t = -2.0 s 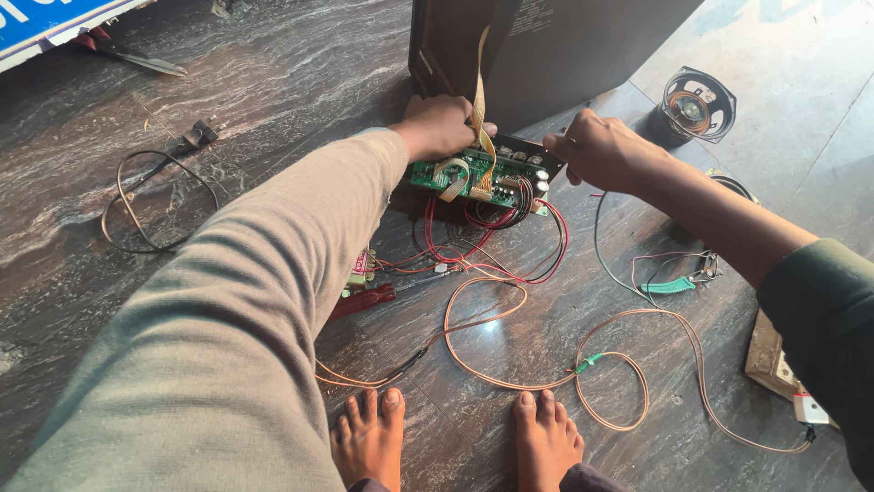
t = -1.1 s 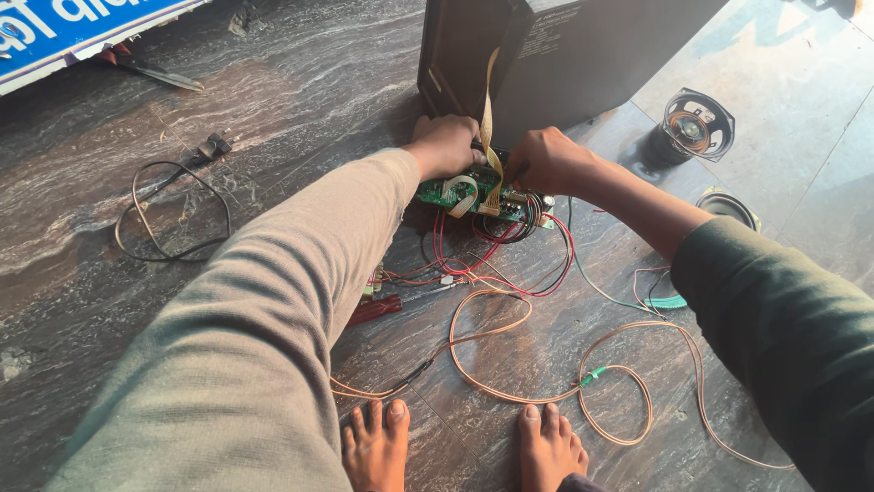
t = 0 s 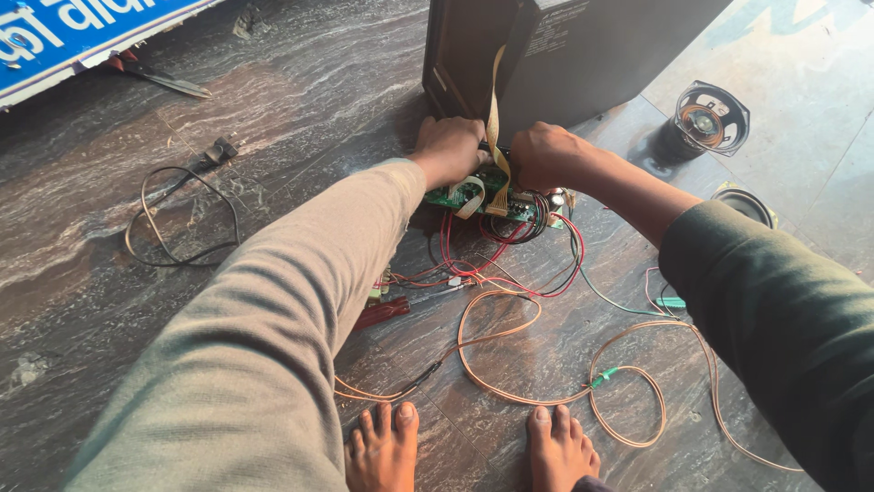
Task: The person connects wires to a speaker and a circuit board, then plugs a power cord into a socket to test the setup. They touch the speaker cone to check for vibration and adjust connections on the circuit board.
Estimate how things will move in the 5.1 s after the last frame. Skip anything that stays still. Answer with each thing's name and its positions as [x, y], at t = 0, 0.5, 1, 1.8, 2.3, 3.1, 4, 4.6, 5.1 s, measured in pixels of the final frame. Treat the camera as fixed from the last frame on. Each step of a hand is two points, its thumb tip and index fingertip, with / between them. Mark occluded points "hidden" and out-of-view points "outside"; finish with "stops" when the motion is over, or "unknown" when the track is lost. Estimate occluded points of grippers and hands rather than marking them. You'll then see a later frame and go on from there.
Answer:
green circuit board on black panel: [492, 201] [491, 203] [492, 197] [492, 202] [493, 195] [487, 183] [478, 196] [484, 208] [488, 202]
left hand: [490, 159]/[480, 142] [488, 160]/[480, 142] [490, 159]/[479, 141] [492, 160]/[479, 142] [496, 157]/[480, 146] [475, 148]/[459, 106] [446, 126]/[438, 128] [436, 227]/[424, 233] [431, 242]/[424, 245]
right hand: [523, 181]/[534, 183] [510, 184]/[524, 173] [519, 178]/[523, 174] [521, 182]/[523, 175] [521, 177]/[528, 164] [516, 194]/[512, 169] [518, 203]/[511, 184] [518, 203]/[511, 185] [524, 196]/[520, 179]

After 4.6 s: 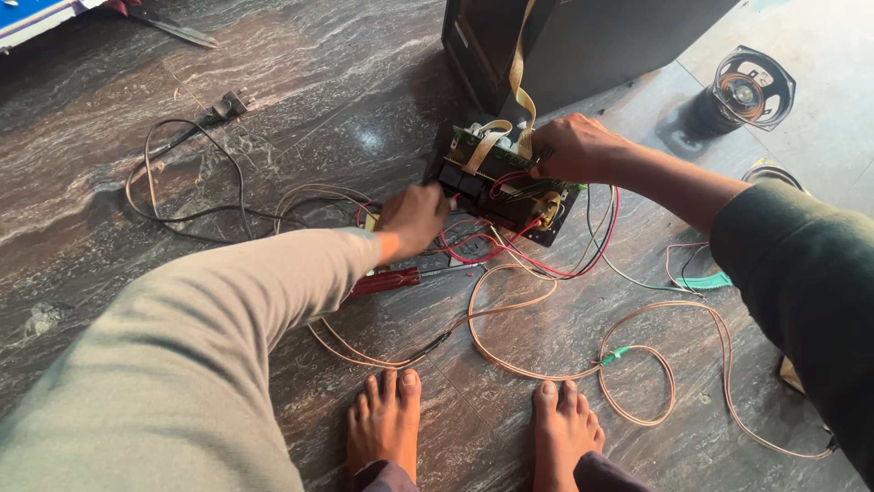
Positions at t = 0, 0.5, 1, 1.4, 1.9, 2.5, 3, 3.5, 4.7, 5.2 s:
white plug with copper-coloured cord: hidden hidden hidden [841, 421] [841, 421] [841, 421] [796, 422] [792, 402] [829, 381] [820, 379]
left hand: [448, 197]/[436, 202] [442, 212]/[435, 215] [446, 213]/[433, 213] [455, 167]/[441, 173] [651, 204]/[608, 231] [753, 280]/[726, 306] [823, 238]/[787, 260] [844, 241]/[816, 243] [814, 276]/[784, 267] [799, 337]/[773, 326]
right hand: [534, 175]/[529, 156] [541, 168]/[538, 149] [532, 143]/[542, 121] [548, 229]/[529, 213] [605, 280]/[617, 267] [786, 367]/[801, 367] [752, 403]/[795, 407] [752, 398]/[812, 405] [803, 369]/[813, 363] [802, 369]/[808, 364]

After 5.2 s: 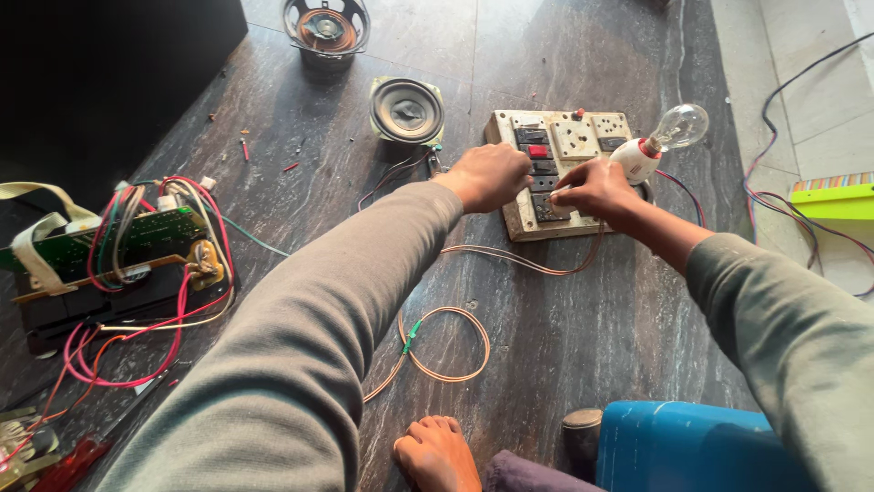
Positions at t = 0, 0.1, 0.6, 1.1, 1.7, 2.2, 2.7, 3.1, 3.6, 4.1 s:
white plug with copper-coloured cord: [561, 204] [560, 204] [555, 210] [544, 212] [560, 203] hidden hidden hidden hidden hidden
left hand: [530, 184]/[514, 186] [528, 180]/[512, 181] [531, 181]/[516, 183] [538, 183]/[523, 185] [495, 141]/[484, 141] [338, 107]/[325, 107] [352, 153]/[361, 144] [375, 172]/[385, 160] [359, 174]/[358, 163] [358, 177]/[355, 166]
right hand: [555, 200]/[559, 191] [554, 201]/[558, 192] [544, 201]/[550, 197] [547, 196]/[557, 193] [535, 152]/[549, 150] [462, 157]/[435, 131] [461, 158]/[445, 112] [468, 166]/[447, 124] [450, 166]/[430, 126] [456, 162]/[428, 125]

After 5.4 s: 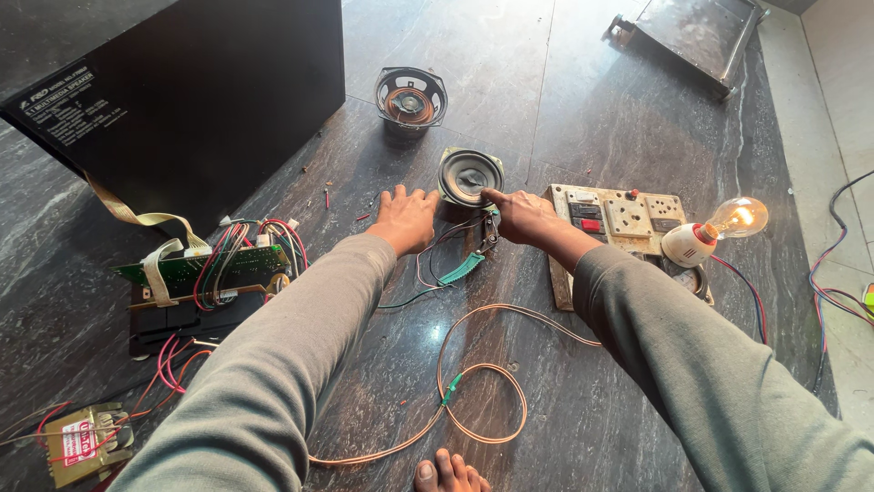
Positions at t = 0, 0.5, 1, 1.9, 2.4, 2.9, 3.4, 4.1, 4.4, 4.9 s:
left hand: [420, 226]/[431, 199] [425, 236]/[453, 198] stops
right hand: [511, 220]/[483, 189] [513, 219]/[485, 187] [493, 221]/[463, 182] [492, 215]/[458, 184] [494, 211]/[461, 183] [494, 205]/[465, 181] [496, 212]/[461, 180] [493, 213]/[459, 174] [483, 207]/[459, 178] [483, 208]/[455, 171]

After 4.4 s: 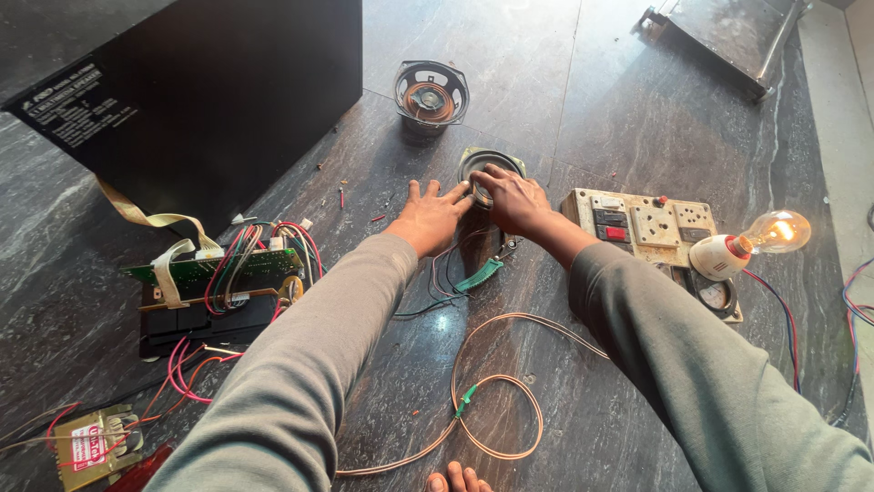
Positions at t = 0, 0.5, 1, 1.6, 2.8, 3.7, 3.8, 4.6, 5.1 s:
left hand: [441, 225]/[471, 197] [444, 227]/[471, 197] [449, 232]/[472, 199] [448, 229]/[471, 197] [446, 231]/[472, 198] [450, 227]/[476, 198] [450, 224]/[473, 198] [408, 196]/[435, 163] [371, 164]/[368, 130]
right hand: [499, 206]/[475, 176] [499, 207]/[471, 168] [493, 206]/[469, 166] [487, 215]/[480, 186] [506, 210]/[477, 186] [488, 202]/[469, 175] [486, 203]/[470, 178] [465, 192]/[462, 157] [405, 163]/[398, 124]

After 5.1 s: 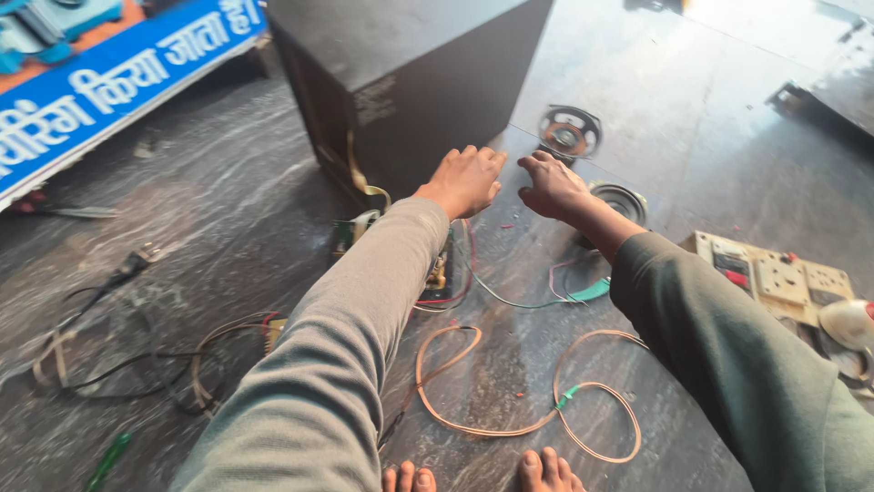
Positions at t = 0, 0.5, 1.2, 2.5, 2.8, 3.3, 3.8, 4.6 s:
left hand: [496, 187]/[498, 159] [460, 161]/[458, 112] [474, 172]/[478, 133] [410, 183]/[395, 196] [411, 180]/[396, 190] [418, 163]/[404, 161] [404, 159]/[414, 134] [525, 184]/[547, 168]
right hand: [523, 192]/[522, 159] [484, 162]/[489, 114] [511, 189]/[516, 142] [410, 192]/[409, 194] [414, 182]/[419, 179] [429, 145]/[427, 142] [422, 109]/[427, 102] [557, 175]/[564, 184]

